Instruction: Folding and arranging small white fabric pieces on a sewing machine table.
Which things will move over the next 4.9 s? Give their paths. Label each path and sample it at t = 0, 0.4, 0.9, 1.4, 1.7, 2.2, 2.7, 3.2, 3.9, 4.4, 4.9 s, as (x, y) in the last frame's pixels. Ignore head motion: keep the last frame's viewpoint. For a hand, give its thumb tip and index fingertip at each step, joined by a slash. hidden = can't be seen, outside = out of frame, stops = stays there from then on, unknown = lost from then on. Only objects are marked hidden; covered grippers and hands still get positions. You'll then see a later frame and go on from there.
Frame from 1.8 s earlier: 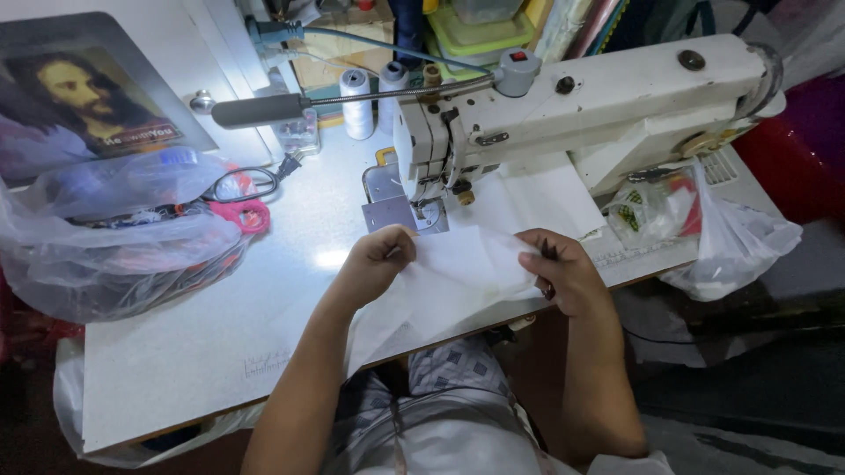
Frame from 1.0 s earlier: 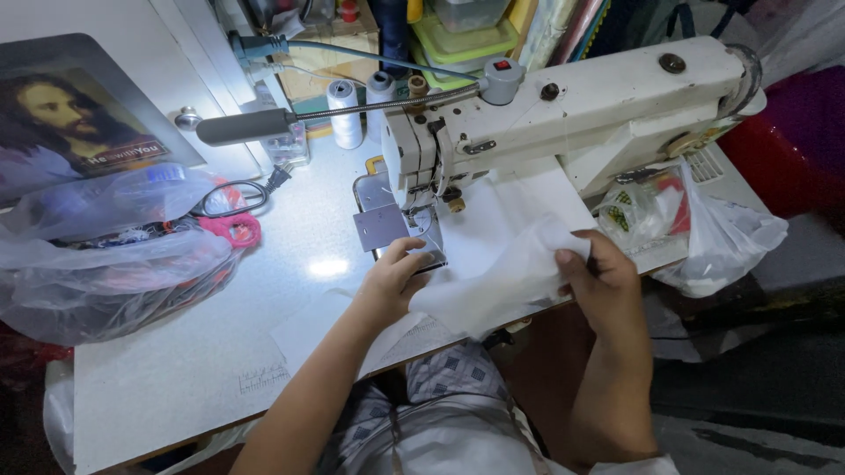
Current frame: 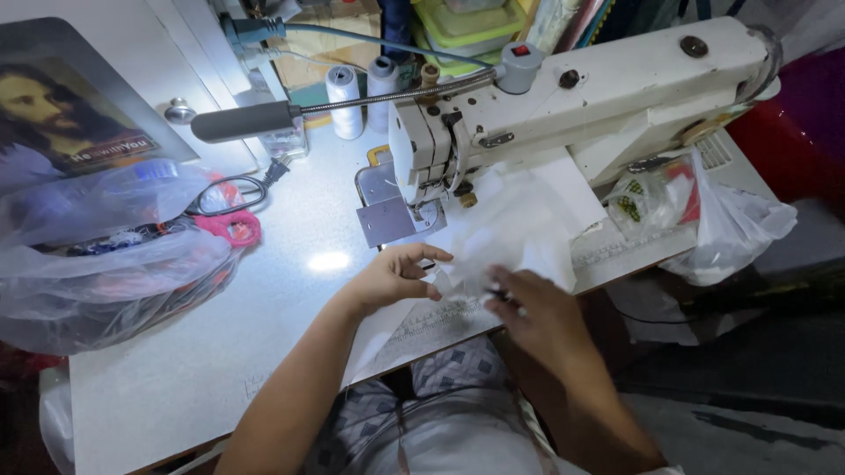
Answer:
red thread snips: (498, 293) (439, 274) (615, 248) (605, 230) (618, 244) stops
white fabric piece: (383, 327) (363, 326) (374, 303) (337, 295) (334, 309) (355, 343) (348, 312) (330, 325) (326, 333) (336, 306) (348, 302)
left hand: (437, 290)/(452, 258) (433, 288)/(459, 256) (392, 274)/(414, 254) (329, 272)/(309, 258) (301, 293)/(291, 289) (314, 314)/(309, 319) (386, 309)/(387, 292) (358, 313)/(359, 297) (321, 312)/(284, 280) (354, 310)/(333, 315) (341, 304)/(316, 284)
right hand: (490, 293)/(493, 269) (453, 285)/(452, 273) (591, 246)/(614, 240) (594, 234)/(608, 216) (457, 286)/(452, 272) (387, 313)/(386, 272) (427, 272)/(429, 251) (437, 251)/(433, 250) (398, 348)/(387, 345) (384, 349)/(377, 335) (384, 349)/(374, 339)

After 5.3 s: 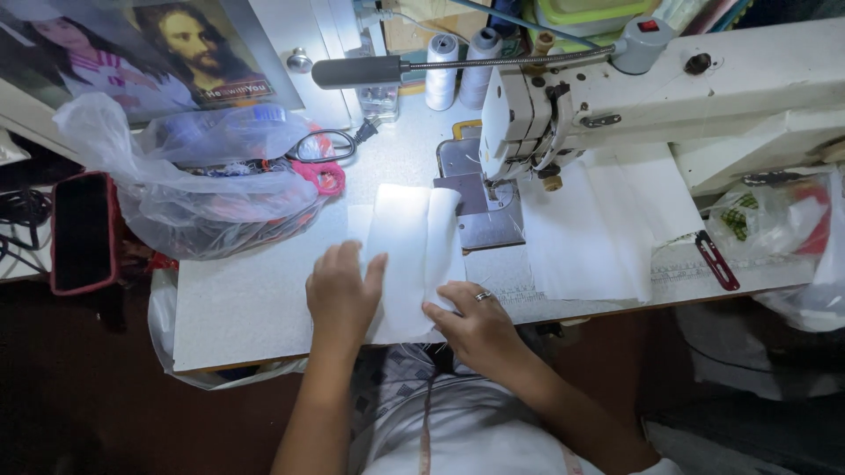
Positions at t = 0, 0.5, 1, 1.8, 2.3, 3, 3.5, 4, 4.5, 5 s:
white fabric piece: (415, 261) (412, 261) (415, 262) (393, 274) (375, 270) stops
white fabric piece: (589, 234) (589, 234) (589, 234) (589, 234) (589, 234) (589, 234) (589, 234) (587, 233) (551, 261) (466, 300)
left hand: (384, 258)/(363, 250) (382, 262)/(377, 268) (379, 270)/(374, 258) (353, 263)/(344, 247) (332, 261)/(342, 242) (346, 291)/(348, 264) (427, 293)/(415, 245) (432, 289)/(417, 240) (455, 279)/(465, 261) (459, 286)/(469, 264)
right hand: (440, 320)/(429, 307) (447, 310)/(433, 298) (457, 300)/(445, 308) (446, 293)/(429, 292) (418, 311)/(395, 296) (424, 331)/(405, 296) (443, 337)/(447, 298) (554, 273)/(565, 260) (530, 277)/(529, 278) (506, 291)/(509, 262)

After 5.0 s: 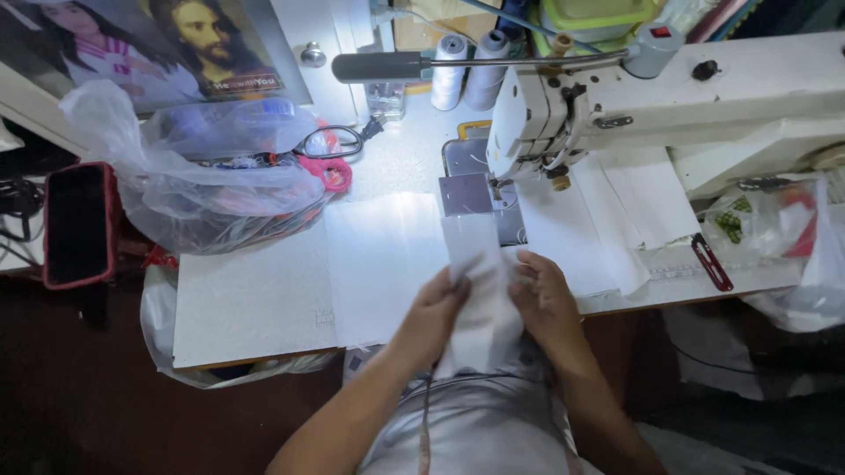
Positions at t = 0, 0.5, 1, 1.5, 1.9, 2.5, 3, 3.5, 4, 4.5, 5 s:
white fabric piece: (478, 293) (430, 295) (386, 267) (397, 271) (403, 271) (398, 266) (393, 265) stops
left hand: (468, 280)/(477, 259) (393, 298)/(402, 262) (342, 234)/(341, 215) (371, 257)/(365, 227) (419, 268)/(405, 231) (417, 263)/(404, 229) (412, 263)/(403, 228) (416, 266)/(404, 230) (404, 284)/(389, 234) (416, 237)/(420, 210) (422, 250)/(417, 215)
right hand: (514, 286)/(517, 257) (477, 284)/(477, 267) (427, 254)/(428, 235) (436, 253)/(430, 230) (440, 263)/(436, 236) (444, 297)/(445, 258) (441, 293)/(437, 265) (464, 285)/(452, 266) (382, 275)/(383, 225) (384, 267)/(386, 229) (407, 338)/(404, 290)

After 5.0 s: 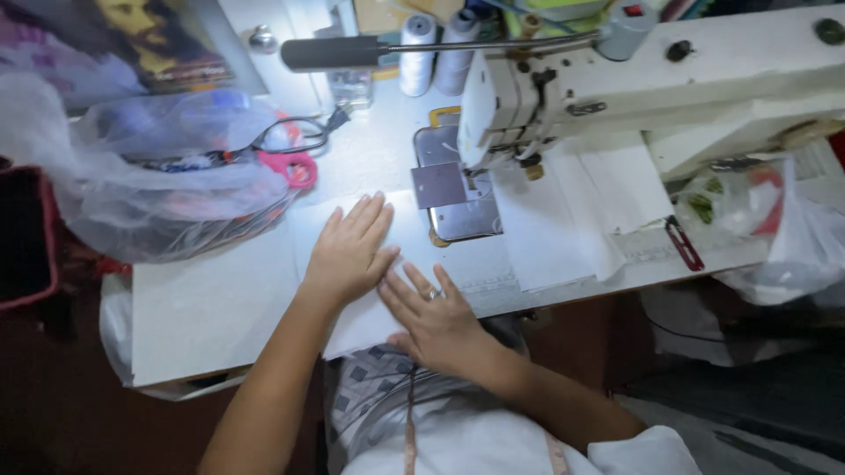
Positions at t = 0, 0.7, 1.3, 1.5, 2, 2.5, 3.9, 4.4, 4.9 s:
white fabric piece: (552, 227) (538, 236) (534, 238) (532, 238) (394, 308) (342, 264) (330, 281) (337, 287) (318, 289)
left hand: (398, 246)/(391, 208) (420, 271)/(404, 221) (418, 271)/(393, 215) (417, 267)/(387, 220) (378, 271)/(383, 232) (352, 242)/(359, 221) (331, 271)/(315, 296) (313, 287)/(308, 274) (307, 283)/(315, 264)
right hand: (385, 339)/(380, 289) (522, 266)/(527, 264) (532, 241)/(547, 236) (552, 232)/(561, 236) (437, 264)/(426, 246) (413, 259)/(415, 208) (415, 261)/(388, 250) (384, 267)/(388, 253) (376, 256)/(388, 260)

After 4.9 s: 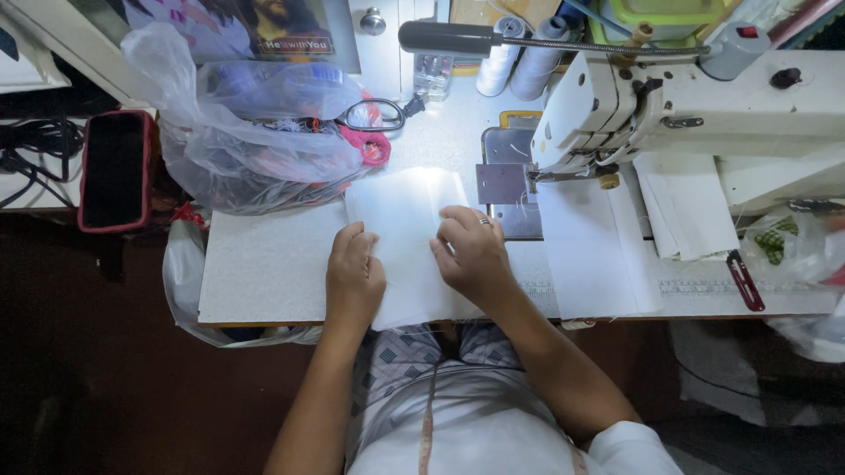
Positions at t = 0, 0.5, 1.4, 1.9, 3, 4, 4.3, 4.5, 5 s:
white fabric piece: (413, 247) (421, 246) (468, 221) (468, 221) (468, 221) hidden hidden hidden hidden
white fabric piece: (598, 251) (598, 251) (598, 251) (593, 242) (390, 244) (423, 237) (423, 237) (423, 239) (417, 252)
left hand: (365, 255)/(375, 239) (370, 254)/(369, 227) (450, 246)/(441, 205) (465, 278)/(444, 203) (447, 265)/(430, 200) (384, 272)/(373, 238) (403, 236)/(393, 210) (397, 230)/(390, 209) (385, 220)/(390, 218)
right hand: (434, 240)/(444, 246) (436, 277)/(438, 230) (465, 317)/(453, 285) (542, 286)/(560, 251) (420, 238)/(402, 205) (446, 240)/(449, 214) (449, 246)/(448, 216) (447, 237)/(432, 208) (447, 242)/(419, 226)

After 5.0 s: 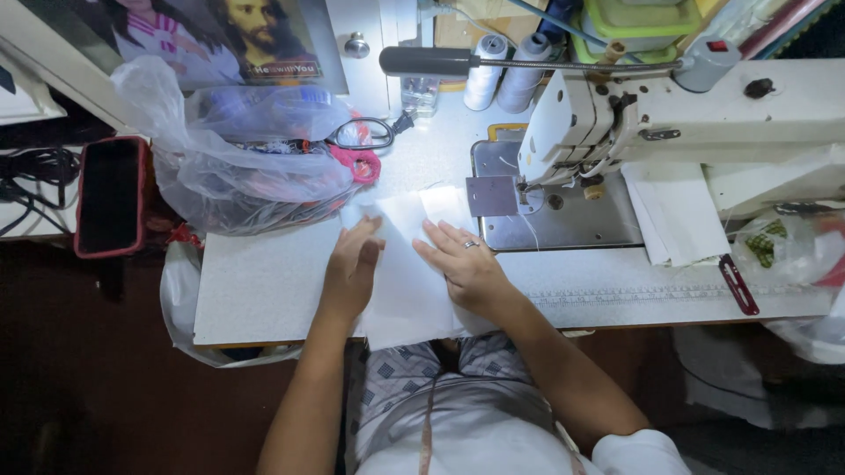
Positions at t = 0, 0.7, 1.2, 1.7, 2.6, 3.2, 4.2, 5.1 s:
left hand: (378, 239)/(383, 235) (380, 242)/(374, 227) (433, 257)/(431, 219) (440, 260)/(431, 218) (457, 290)/(442, 228) (441, 278)/(431, 232) (458, 317)/(452, 296) (462, 314)/(454, 247)
right hand: (440, 257)/(412, 242) (427, 277)/(421, 234) (429, 273)/(434, 226) (447, 324)/(444, 313) (445, 269)/(440, 239) (433, 238)/(437, 203) (433, 240)/(430, 207) (507, 351)/(510, 351)

